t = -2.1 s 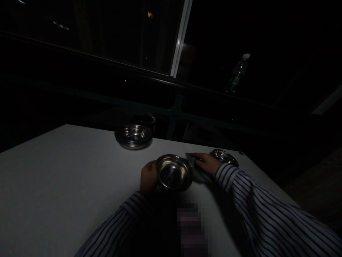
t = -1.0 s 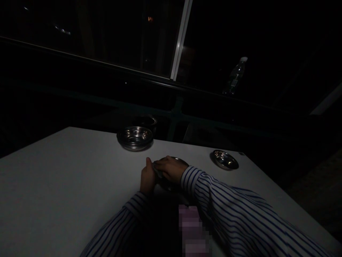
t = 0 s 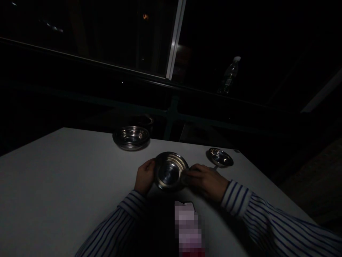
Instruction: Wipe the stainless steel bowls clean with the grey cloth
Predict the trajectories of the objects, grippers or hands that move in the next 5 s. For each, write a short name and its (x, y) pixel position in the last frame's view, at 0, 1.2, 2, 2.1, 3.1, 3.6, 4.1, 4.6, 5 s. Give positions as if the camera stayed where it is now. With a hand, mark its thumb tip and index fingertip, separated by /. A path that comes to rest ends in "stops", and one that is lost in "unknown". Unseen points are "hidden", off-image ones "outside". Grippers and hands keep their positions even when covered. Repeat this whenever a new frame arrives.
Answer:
small stainless steel bowl: (171, 171) (177, 164) stops
grey cloth: (191, 178) (203, 177) (196, 154) (196, 154) (211, 153) (206, 150) (196, 152) (213, 153) (233, 157)
left hand: (156, 161)/(158, 159) (151, 158)/(149, 158) (190, 138)/(185, 144) (190, 138)/(186, 145) (203, 147)/(198, 142) (207, 149)/(200, 139) (191, 138)/(188, 137) (189, 139)/(181, 137) (215, 161)/(208, 150)
right hand: (193, 184)/(181, 183) (209, 170)/(204, 164) (203, 163)/(197, 145) (200, 164)/(195, 147) (217, 141)/(212, 138) (211, 150)/(203, 138) (214, 152)/(204, 143) (238, 137)/(232, 136) (239, 136)/(233, 132)

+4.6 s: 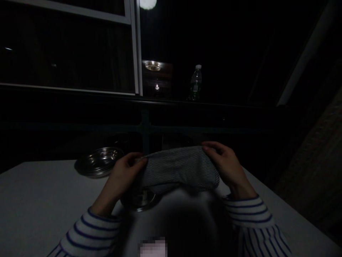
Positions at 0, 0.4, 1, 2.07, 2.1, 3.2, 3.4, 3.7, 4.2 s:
grey cloth: (179, 169) (200, 172) (164, 169) (163, 182) (162, 180) (171, 184) (180, 188) (180, 195) (169, 192)
left hand: (149, 158)/(145, 155) (175, 182)/(172, 167) (164, 159)/(162, 160) (149, 157)/(149, 156) (146, 157)/(145, 155) (142, 176)/(148, 167) (162, 193)/(166, 177) (166, 189)/(164, 187) (164, 169)/(164, 159)
right hand: (203, 147)/(200, 145) (201, 146)/(198, 141) (178, 168)/(179, 156) (190, 155)/(185, 158) (191, 154)/(187, 156) (200, 149)/(197, 152) (195, 151)/(191, 154) (190, 155)/(188, 150) (175, 182)/(169, 161)

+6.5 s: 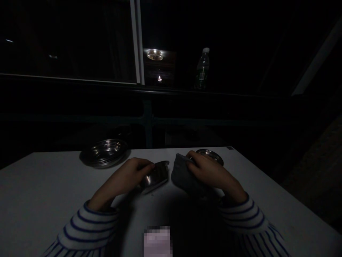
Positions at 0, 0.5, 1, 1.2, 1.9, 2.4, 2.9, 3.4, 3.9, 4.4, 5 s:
small stainless steel bowl: (152, 177) (156, 172) (145, 188) (144, 187) (137, 185) (139, 183) (142, 184) (142, 187) stops
grey cloth: (186, 176) (181, 174) (164, 176) (160, 176) (153, 179) (154, 177) (157, 177) (160, 177) (156, 178) stops
left hand: (156, 165)/(157, 174) (149, 159)/(154, 159) (136, 176)/(145, 179) (137, 175)/(145, 180) (135, 180)/(142, 177) (135, 180)/(144, 174) (136, 182)/(146, 177) (137, 181)/(148, 181) (138, 183)/(150, 179) (138, 182)/(147, 182) (136, 181)/(144, 184)
right hand: (189, 162)/(186, 161) (181, 166)/(173, 162) (151, 203)/(148, 184) (153, 200)/(146, 187) (149, 201)/(143, 186) (148, 203)/(140, 193) (151, 198)/(147, 185) (149, 200)/(145, 184) (147, 200)/(143, 188) (146, 203)/(141, 190) (146, 205)/(141, 193)

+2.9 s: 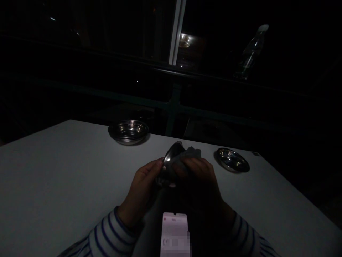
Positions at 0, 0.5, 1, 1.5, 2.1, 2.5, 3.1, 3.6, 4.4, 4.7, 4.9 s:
left hand: (165, 163)/(173, 161) (167, 162)/(177, 165) (169, 164)/(178, 164) (167, 163)/(176, 166) (165, 162)/(172, 167) (163, 160)/(170, 167) (164, 161)/(169, 171) (164, 162)/(168, 174) (164, 162)/(173, 168) stops
right hand: (176, 182)/(174, 169) (174, 184)/(172, 167) (172, 183)/(169, 170) (171, 185)/(167, 172) (171, 188)/(167, 175) (178, 179)/(175, 165) (175, 183)/(172, 169) (174, 185)/(170, 170) (172, 184)/(167, 168) (169, 182)/(166, 168) (168, 186)/(164, 172)

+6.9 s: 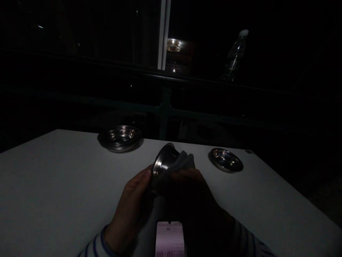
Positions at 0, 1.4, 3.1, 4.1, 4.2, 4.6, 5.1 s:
small stainless steel bowl: (167, 168) (174, 180) (165, 172) (166, 169) (166, 169) (167, 172) (167, 173)
grey cloth: (177, 169) (190, 170) (175, 174) (177, 171) (179, 169) stops
left hand: (156, 170)/(164, 163) (164, 178)/(172, 171) (155, 169)/(163, 162) (153, 168)/(165, 168) (154, 168)/(165, 169) (154, 171)/(163, 176) (155, 172)/(163, 181)
right hand: (167, 191)/(164, 185) (180, 173)/(176, 166) (160, 204)/(155, 198) (162, 197)/(158, 191) (163, 194)/(161, 188) (164, 192)/(162, 191) (165, 195)/(164, 190)

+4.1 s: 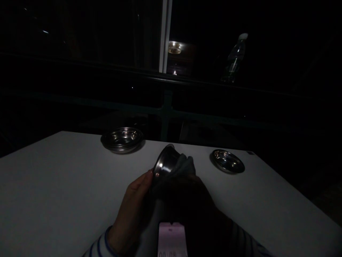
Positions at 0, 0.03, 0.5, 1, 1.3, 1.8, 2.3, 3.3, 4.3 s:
small stainless steel bowl: (168, 171) (168, 170) (169, 173) (169, 174) (171, 177) (174, 180) (176, 184) (176, 183) (173, 176)
grey cloth: (178, 172) (181, 170) (180, 172) (181, 170) (181, 171) (185, 170) (185, 170) (190, 175) (189, 171)
left hand: (156, 169)/(167, 170) (156, 170)/(167, 170) (156, 172)/(165, 178) (157, 173)/(165, 182) (159, 175)/(167, 184) (163, 178)/(168, 190) (165, 178)/(172, 191) (164, 176)/(171, 188) (161, 174)/(171, 175)
right hand: (164, 198)/(160, 192) (165, 195)/(163, 189) (166, 193)/(164, 192) (167, 196)/(166, 191) (171, 190)/(169, 185) (172, 194)/(170, 187) (173, 190)/(172, 178) (176, 187)/(175, 177) (179, 183)/(177, 173)

